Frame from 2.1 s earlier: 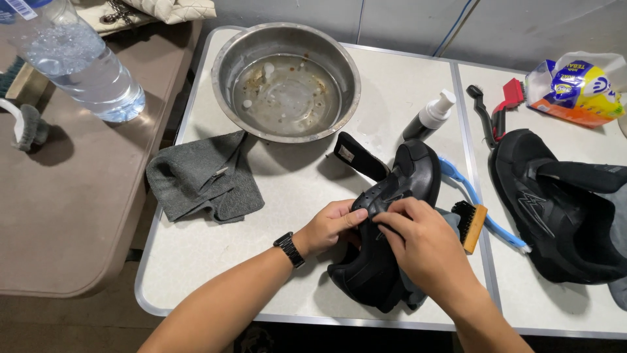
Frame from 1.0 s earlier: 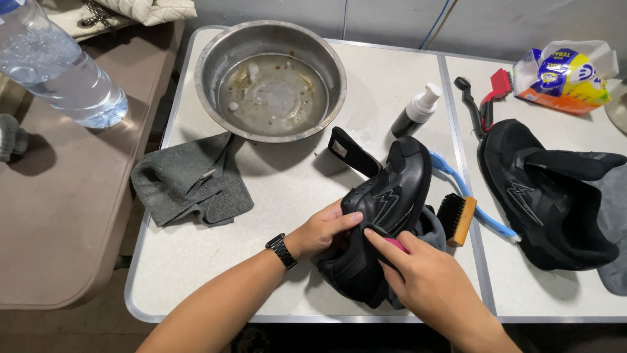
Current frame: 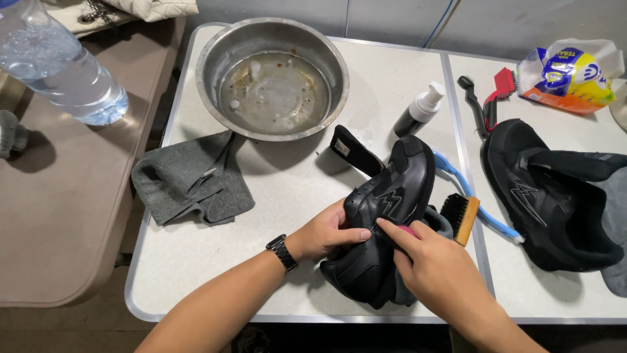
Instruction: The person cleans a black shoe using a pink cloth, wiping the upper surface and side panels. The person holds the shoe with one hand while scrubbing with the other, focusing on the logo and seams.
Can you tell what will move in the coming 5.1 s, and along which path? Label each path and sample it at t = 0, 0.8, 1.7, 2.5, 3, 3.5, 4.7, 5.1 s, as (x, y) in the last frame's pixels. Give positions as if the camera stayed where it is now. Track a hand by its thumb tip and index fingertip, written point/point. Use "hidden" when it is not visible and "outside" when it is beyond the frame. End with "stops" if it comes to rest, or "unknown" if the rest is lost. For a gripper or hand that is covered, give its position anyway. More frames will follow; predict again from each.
pink and gray cloth: (408, 231) (408, 224) (416, 222) (402, 238) (412, 215) (404, 207) (409, 225) (400, 234)
left hand: (369, 232)/(379, 210) (369, 232)/(379, 207) (368, 235)/(381, 222) (369, 237)/(378, 225) (370, 238)/(385, 221) (370, 237)/(384, 217) (370, 236)/(381, 224) (367, 239)/(381, 222)
right hand: (400, 252)/(382, 221) (407, 241)/(386, 216) (416, 233)/(392, 212) (402, 255)/(379, 227) (409, 234)/(390, 203) (406, 220)/(382, 199) (410, 239)/(385, 217) (403, 249)/(373, 232)

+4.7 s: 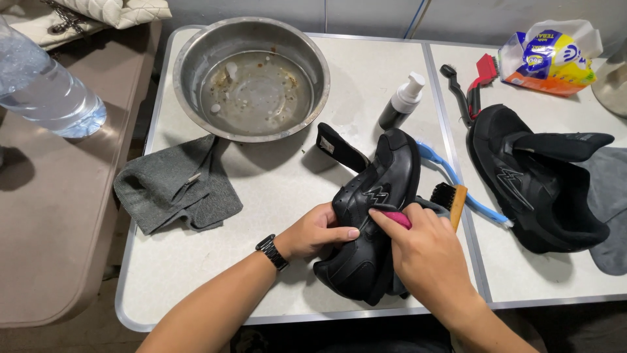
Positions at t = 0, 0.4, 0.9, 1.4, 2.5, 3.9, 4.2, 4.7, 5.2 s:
pink and gray cloth: (396, 219) (388, 229) (400, 205) (402, 199) (403, 200) (401, 198) (397, 197) (407, 192) (404, 199)
right hand: (398, 232)/(372, 212) (391, 243)/(361, 228) (404, 218)/(378, 197) (410, 211)/(382, 191) (409, 214)/(381, 195) (408, 206)/(382, 197) (403, 205)/(379, 197) (416, 201)/(386, 193) (412, 209)/(383, 202)

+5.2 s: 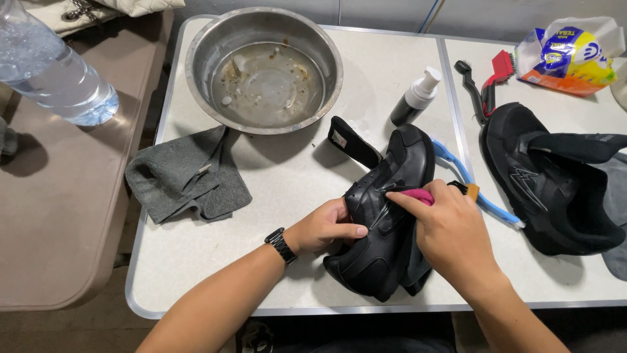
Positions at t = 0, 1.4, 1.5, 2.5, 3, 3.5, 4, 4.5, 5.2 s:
pink and gray cloth: (416, 196) (406, 220) (419, 204) (419, 199) (408, 219) (407, 223) (409, 197) (403, 193) (414, 202)
right hand: (425, 206)/(395, 198) (410, 232)/(380, 219) (425, 216)/(394, 204) (428, 211)/(393, 198) (415, 228)/(382, 218) (409, 231)/(380, 222) (414, 208)/(388, 198) (411, 203)/(384, 193) (419, 215)/(390, 198)

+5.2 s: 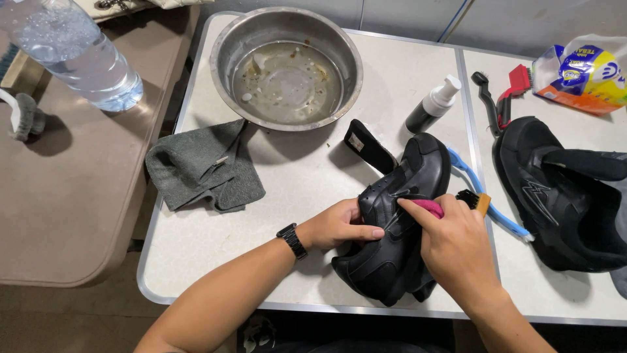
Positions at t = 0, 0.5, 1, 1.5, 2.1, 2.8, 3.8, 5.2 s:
black shoe with lightning logo: (394, 219) (393, 218) (393, 218) (393, 218) (394, 218) (395, 218) (399, 192) (394, 194)
pink and gray cloth: (427, 207) (414, 229) (440, 202) (441, 203) (433, 212) (423, 221) (433, 187) (437, 180)
left hand: (381, 232)/(392, 218) (380, 231)/(393, 215) (383, 230)/(392, 217) (378, 231)/(390, 219) (378, 231)/(388, 220) (378, 231)/(389, 219) (383, 190)/(391, 179) (384, 191)/(389, 194)
right hand: (432, 220)/(403, 201) (417, 242)/(390, 224) (445, 213)/(420, 198) (448, 215)/(416, 196) (440, 230)/(406, 207) (428, 236)/(396, 218) (435, 198)/(413, 180) (437, 193)/(415, 174)

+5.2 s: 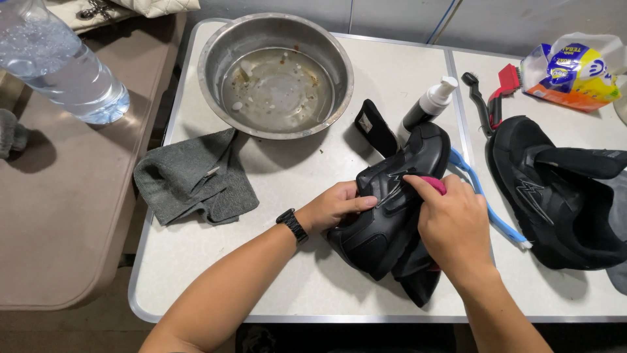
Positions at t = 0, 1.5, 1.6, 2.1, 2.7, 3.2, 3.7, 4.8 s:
pink and gray cloth: (433, 184) (404, 207) (403, 207) (420, 192) (433, 189) (407, 209) (425, 188) (405, 209)
right hand: (433, 198)/(410, 179) (406, 222)/(384, 198) (409, 221)/(381, 201) (421, 207)/(401, 183) (435, 202)/(413, 183) (409, 224)/(388, 203) (428, 202)/(410, 183) (406, 226)/(387, 200)

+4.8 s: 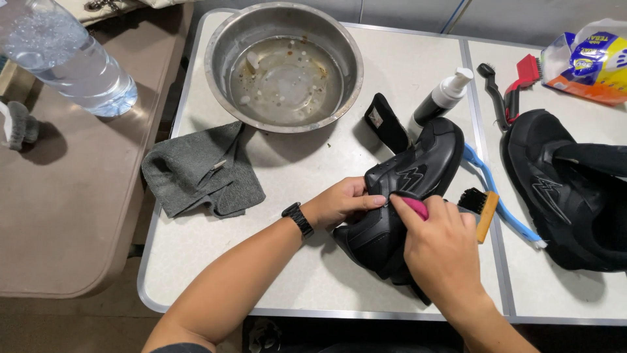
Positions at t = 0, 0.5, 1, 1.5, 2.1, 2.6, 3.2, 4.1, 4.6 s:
pink and gray cloth: (414, 206) (440, 182) (416, 208) (427, 195) (437, 186) (435, 183) (428, 194) (439, 185) (432, 196)
right hand: (415, 223)/(396, 196) (444, 196)/(423, 178) (419, 222)/(397, 205) (429, 211)/(409, 190) (442, 200)/(420, 180) (437, 199)/(415, 177) (431, 208)/(411, 190) (443, 199)/(422, 182) (435, 211)/(414, 192)

